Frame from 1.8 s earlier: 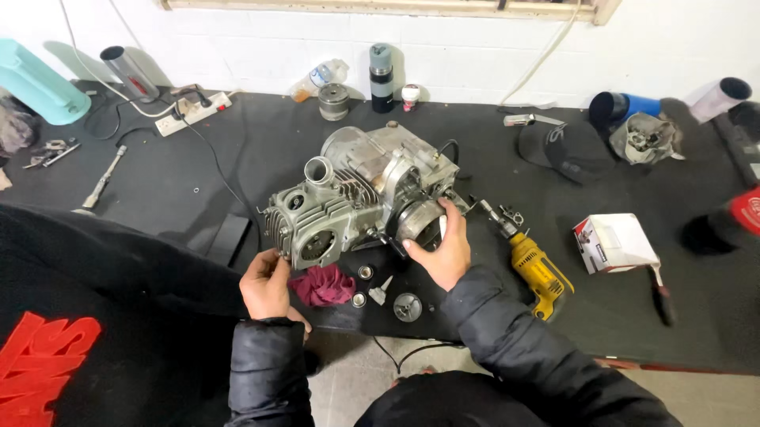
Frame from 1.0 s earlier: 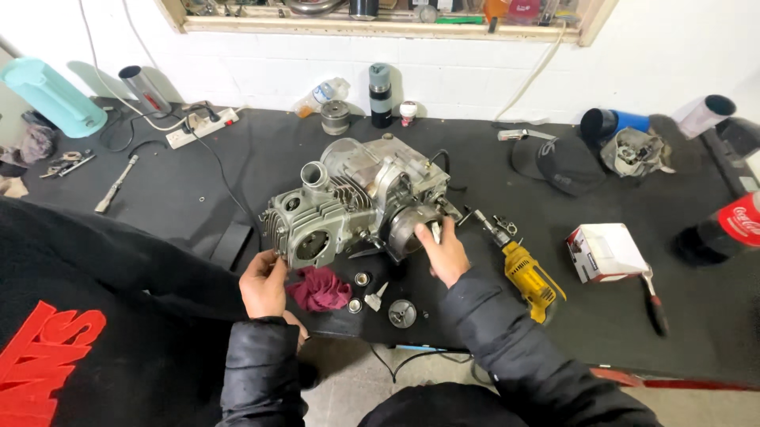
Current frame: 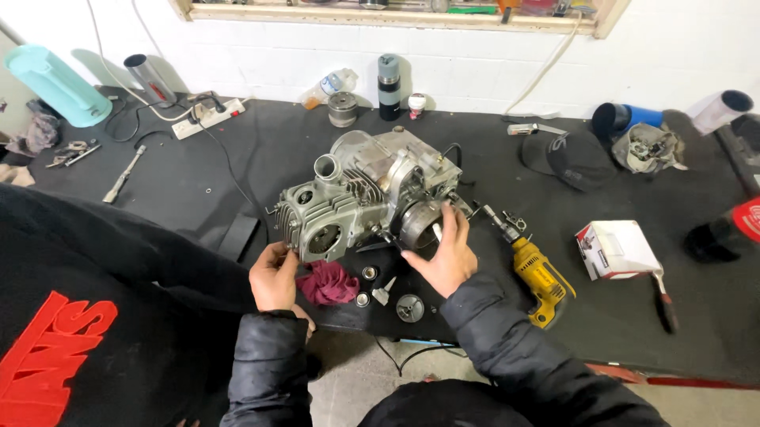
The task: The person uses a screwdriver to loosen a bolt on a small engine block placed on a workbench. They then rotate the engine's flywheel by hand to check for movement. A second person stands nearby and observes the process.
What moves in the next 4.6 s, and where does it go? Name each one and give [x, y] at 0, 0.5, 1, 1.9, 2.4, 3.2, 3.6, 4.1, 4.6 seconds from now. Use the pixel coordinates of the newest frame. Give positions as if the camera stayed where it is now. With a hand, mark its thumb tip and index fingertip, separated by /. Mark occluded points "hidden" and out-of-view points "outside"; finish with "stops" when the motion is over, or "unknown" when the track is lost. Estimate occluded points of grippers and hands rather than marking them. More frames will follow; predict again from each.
left hand: [293, 251]/[292, 245] [293, 253]/[293, 247] [287, 250]/[284, 245] [296, 203]/[288, 200] stops
right hand: [407, 255]/[450, 204] [406, 248]/[446, 204] [403, 253]/[441, 202] [404, 246]/[446, 204] [404, 249]/[446, 205] [408, 236]/[448, 207] [399, 248]/[441, 201] [408, 236]/[448, 208] [407, 237]/[448, 205]

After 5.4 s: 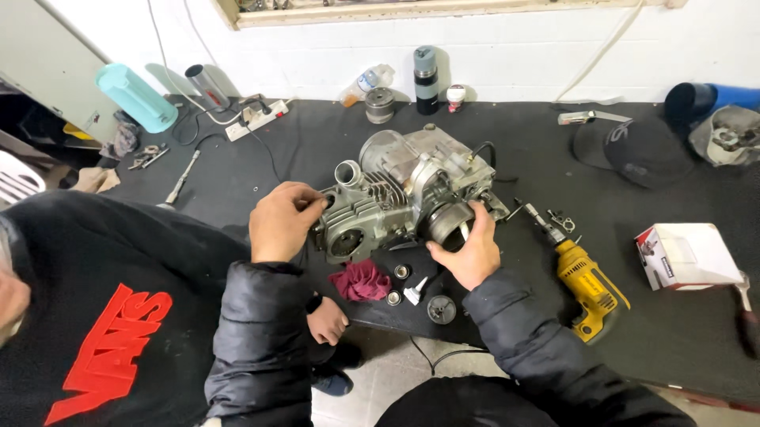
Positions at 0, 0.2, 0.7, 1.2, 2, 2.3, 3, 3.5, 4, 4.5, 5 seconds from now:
right hand: [431, 246]/[474, 201] [430, 249]/[472, 200] [431, 252]/[465, 204] [433, 259]/[457, 207] [430, 246]/[480, 206] [431, 245]/[481, 204] [430, 250]/[477, 204] [430, 251]/[477, 205] [430, 253]/[472, 204] [430, 252]/[471, 204] [432, 257]/[465, 206]

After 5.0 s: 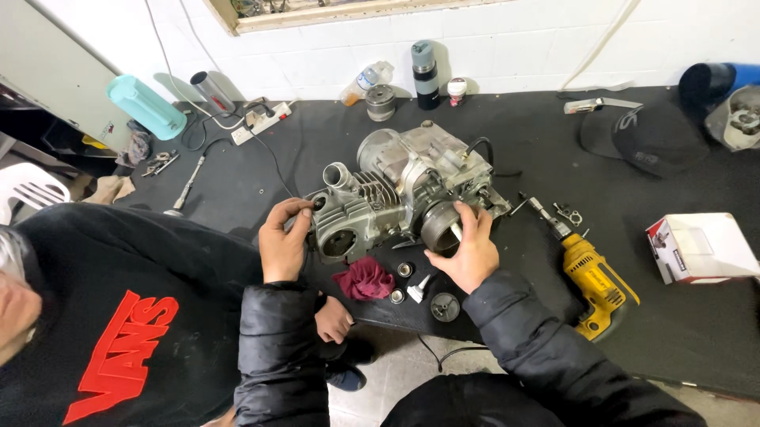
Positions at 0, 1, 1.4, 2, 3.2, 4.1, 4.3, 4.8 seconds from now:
white marker pen: [457, 232] [456, 231] [456, 230] [458, 229] [459, 227] [463, 227] [463, 226] [509, 229]
right hand: [429, 254]/[460, 202] [424, 255]/[463, 198] [425, 251]/[460, 201] [422, 249]/[466, 199] [423, 246]/[469, 200] [426, 247]/[471, 199] [427, 248]/[472, 198] [479, 243]/[504, 198]

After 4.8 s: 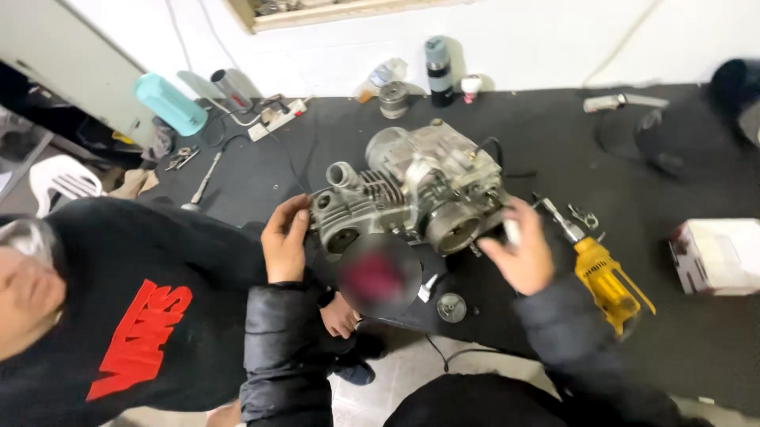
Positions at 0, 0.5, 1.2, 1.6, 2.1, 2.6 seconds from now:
round metal engine flywheel: [455, 228] [455, 228] [450, 223] [437, 233] [438, 232] [444, 229]
white marker pen: [512, 231] [523, 270] hidden hidden hidden hidden
left hand: [304, 212]/[304, 200] [352, 309]/[363, 312] [374, 320]/[383, 323] [367, 316]/[375, 321] [365, 327]/[374, 329] [367, 337]/[376, 339]
right hand: [480, 244]/[508, 200] [525, 284]/[525, 260] [431, 234]/[470, 200] [423, 256]/[429, 219] [438, 261]/[413, 242] [437, 256]/[425, 226]

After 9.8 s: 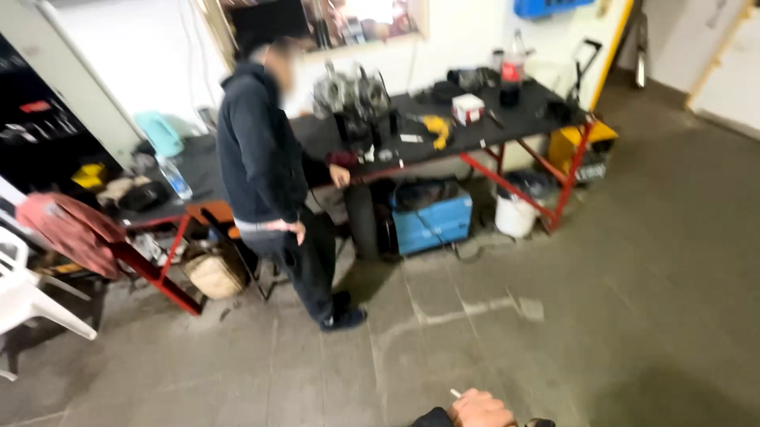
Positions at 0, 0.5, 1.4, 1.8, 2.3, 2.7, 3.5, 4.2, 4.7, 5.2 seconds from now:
black T-handle socket driver: hidden [452, 254] [385, 96] [370, 96] [364, 95] [365, 97] [360, 95] [358, 91] [358, 94] [369, 96]

